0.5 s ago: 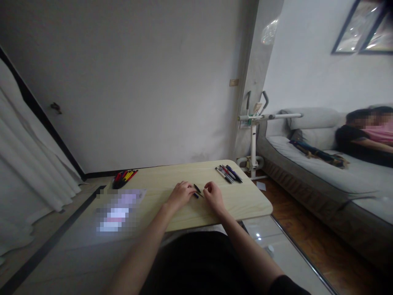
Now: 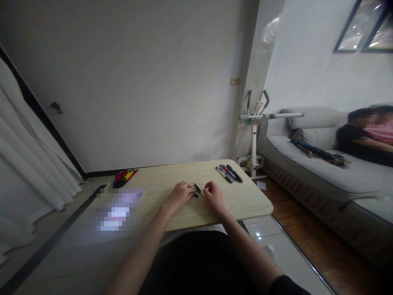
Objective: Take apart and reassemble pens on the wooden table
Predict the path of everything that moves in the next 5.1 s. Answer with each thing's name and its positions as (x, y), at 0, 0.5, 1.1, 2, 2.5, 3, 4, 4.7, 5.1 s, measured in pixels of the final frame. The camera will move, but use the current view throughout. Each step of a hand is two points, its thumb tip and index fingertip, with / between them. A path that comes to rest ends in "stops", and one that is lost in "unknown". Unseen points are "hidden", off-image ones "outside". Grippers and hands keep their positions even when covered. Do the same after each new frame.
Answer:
blue pen barrel: (195, 194) (194, 195) (191, 192) (182, 186) (181, 188) (182, 191) stops
left hand: (194, 194)/(196, 194) (193, 195)/(195, 195) (190, 194)/(191, 193) (182, 190)/(185, 186) (182, 191)/(184, 186) (184, 193)/(185, 191) (185, 193)/(184, 191) (185, 192)/(185, 190) (187, 194)/(187, 192)
right hand: (206, 190)/(206, 189) (207, 190)/(205, 189) (205, 192)/(203, 190) (204, 195)/(203, 197) (204, 195)/(203, 197) (203, 194)/(203, 197) (203, 194)/(203, 197) (205, 192)/(204, 193) (205, 189)/(205, 191)

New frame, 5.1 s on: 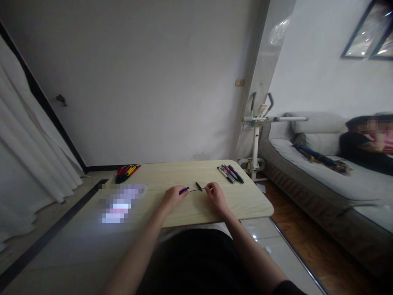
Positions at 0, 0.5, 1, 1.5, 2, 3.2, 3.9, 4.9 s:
blue pen barrel: (184, 190) (188, 190) (191, 191) stops
thin pen ink refill: (196, 190) (200, 188) (204, 188) (200, 190) (202, 190) (206, 188) (206, 187) (201, 190)
left hand: (189, 192)/(188, 190) (192, 191)/(193, 192) (196, 191)/(197, 192) (196, 193)/(197, 193) (193, 191)/(194, 193) (190, 191)/(193, 189) (193, 195)/(196, 193) (193, 194)/(196, 192)

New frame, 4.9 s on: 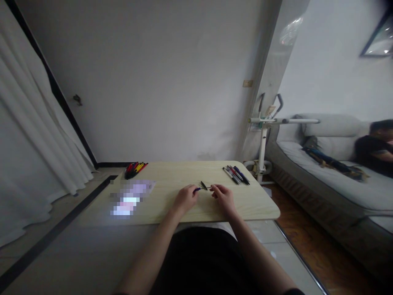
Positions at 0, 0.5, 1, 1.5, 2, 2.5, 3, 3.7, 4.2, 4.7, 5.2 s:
thin pen ink refill: (206, 188) (204, 189) (203, 190) (201, 189) (200, 189) (201, 189) (201, 190) (198, 185) stops
right hand: (214, 186)/(211, 188) (211, 188)/(208, 191) (208, 190)/(205, 192) (205, 189)/(203, 191) (203, 189)/(201, 191) (203, 189)/(201, 192) (202, 191)/(201, 192) (205, 192)/(202, 192) (206, 193)/(203, 188) (205, 193)/(203, 191) (204, 193)/(203, 193)

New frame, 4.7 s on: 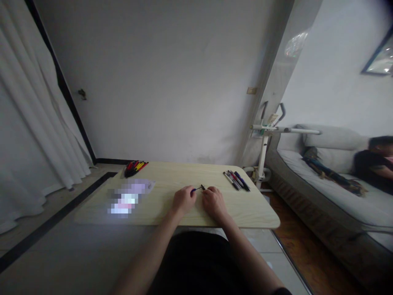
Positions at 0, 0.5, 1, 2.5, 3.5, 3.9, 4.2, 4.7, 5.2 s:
right hand: (205, 197)/(203, 194) (204, 196)/(203, 197) (205, 196)/(203, 198) (206, 194)/(205, 194) (206, 193)/(204, 192) (206, 193)/(204, 193) (208, 192)/(207, 193) (212, 190)/(210, 191) (212, 190)/(211, 191)

